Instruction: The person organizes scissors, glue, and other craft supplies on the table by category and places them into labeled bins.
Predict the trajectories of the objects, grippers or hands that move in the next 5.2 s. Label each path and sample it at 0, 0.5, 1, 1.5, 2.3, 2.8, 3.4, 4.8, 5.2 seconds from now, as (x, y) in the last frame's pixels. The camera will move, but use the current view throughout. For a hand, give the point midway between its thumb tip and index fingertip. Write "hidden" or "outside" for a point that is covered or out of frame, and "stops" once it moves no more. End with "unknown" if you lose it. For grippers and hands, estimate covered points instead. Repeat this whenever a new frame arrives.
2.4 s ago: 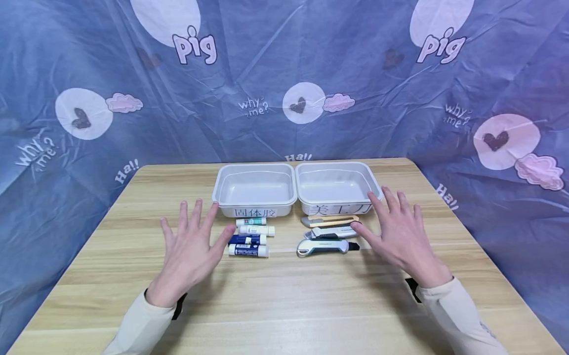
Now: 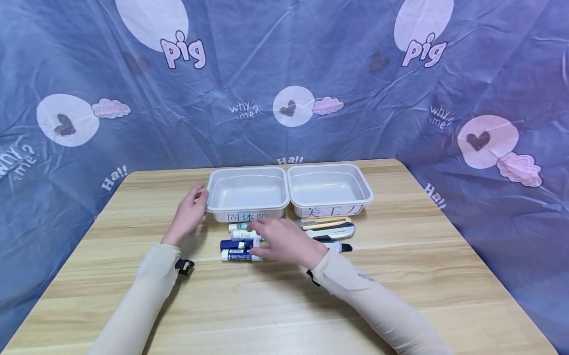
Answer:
white glue stick with navy label: (241, 255) (241, 255) (240, 255) (240, 258) (240, 249) (247, 227) (264, 203) (271, 199) (272, 201)
right hand: (253, 244) (257, 257) (256, 260) (256, 263) (254, 250) (262, 230) (278, 205) (285, 201) (285, 198)

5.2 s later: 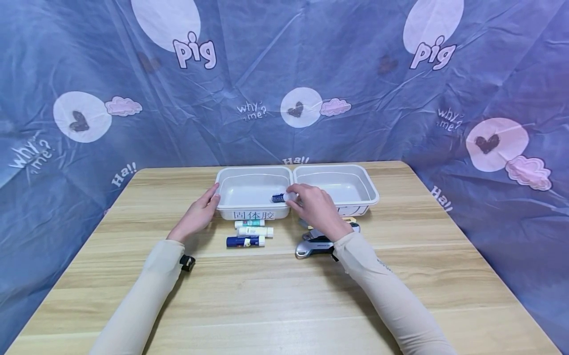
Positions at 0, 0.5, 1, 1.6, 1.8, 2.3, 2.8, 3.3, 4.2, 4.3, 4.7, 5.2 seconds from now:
white glue stick with navy label: (279, 198) (249, 199) stops
right hand: (291, 197) (291, 198) (289, 200) (277, 211) (273, 217) (269, 228) (269, 234) (271, 237) (271, 236) (271, 235) (273, 234) (276, 230)

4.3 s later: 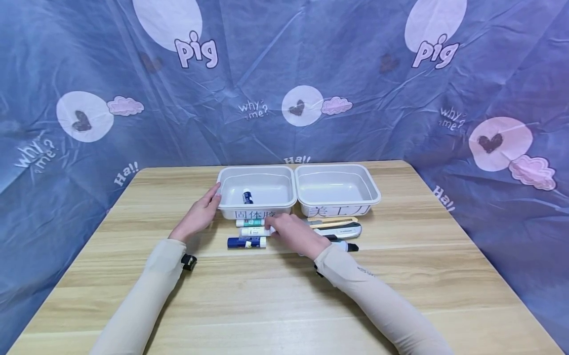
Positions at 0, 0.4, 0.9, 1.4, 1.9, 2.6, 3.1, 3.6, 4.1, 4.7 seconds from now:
white glue stick: (258, 232) (259, 231) (261, 228) (260, 225) (260, 218) (264, 210) (270, 204) (273, 201) (275, 200) (279, 201)
right hand: (272, 235) (275, 233) (277, 229) (276, 225) (277, 218) (282, 211) (287, 206) (290, 204) (292, 203) (293, 200)

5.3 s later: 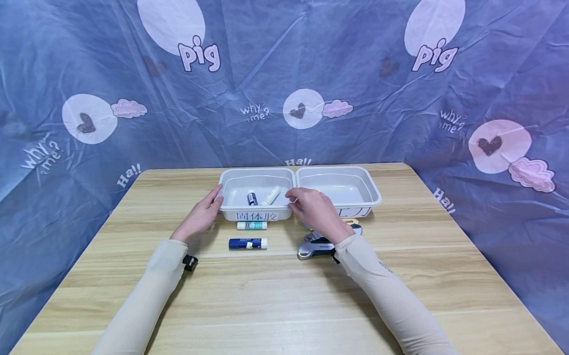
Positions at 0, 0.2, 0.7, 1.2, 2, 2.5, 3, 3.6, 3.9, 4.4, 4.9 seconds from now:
right hand: (292, 202) (291, 203) (286, 207) (275, 219) (261, 240) (260, 246) (261, 251) (263, 254) (264, 254) (266, 252) (265, 249)

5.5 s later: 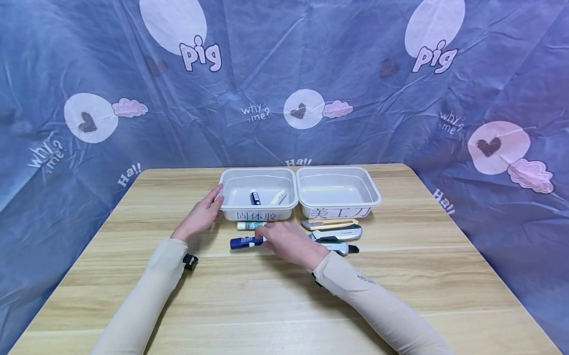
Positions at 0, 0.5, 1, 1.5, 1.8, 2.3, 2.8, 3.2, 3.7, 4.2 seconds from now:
dark blue glue stick: (249, 242) (247, 236) (249, 228) (252, 225) (254, 219) (260, 212) (266, 205) (272, 200) (277, 198) (282, 203)
right hand: (264, 244) (262, 239) (264, 232) (266, 228) (269, 224) (275, 218) (282, 211) (288, 206) (292, 203) (291, 201)

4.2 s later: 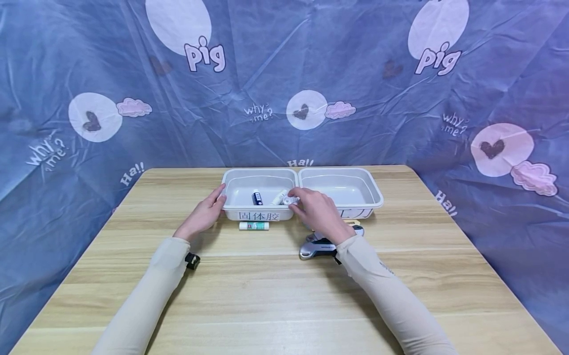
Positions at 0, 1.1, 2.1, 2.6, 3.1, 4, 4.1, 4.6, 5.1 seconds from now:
green and white glue stick: (254, 226) (254, 226) (254, 226) (253, 226) (250, 229) (253, 227) (253, 226) (255, 217) (262, 206)
right hand: (294, 202) (281, 216) (261, 231) (262, 229) (258, 234) (261, 230) (262, 229) (266, 220) (272, 209)

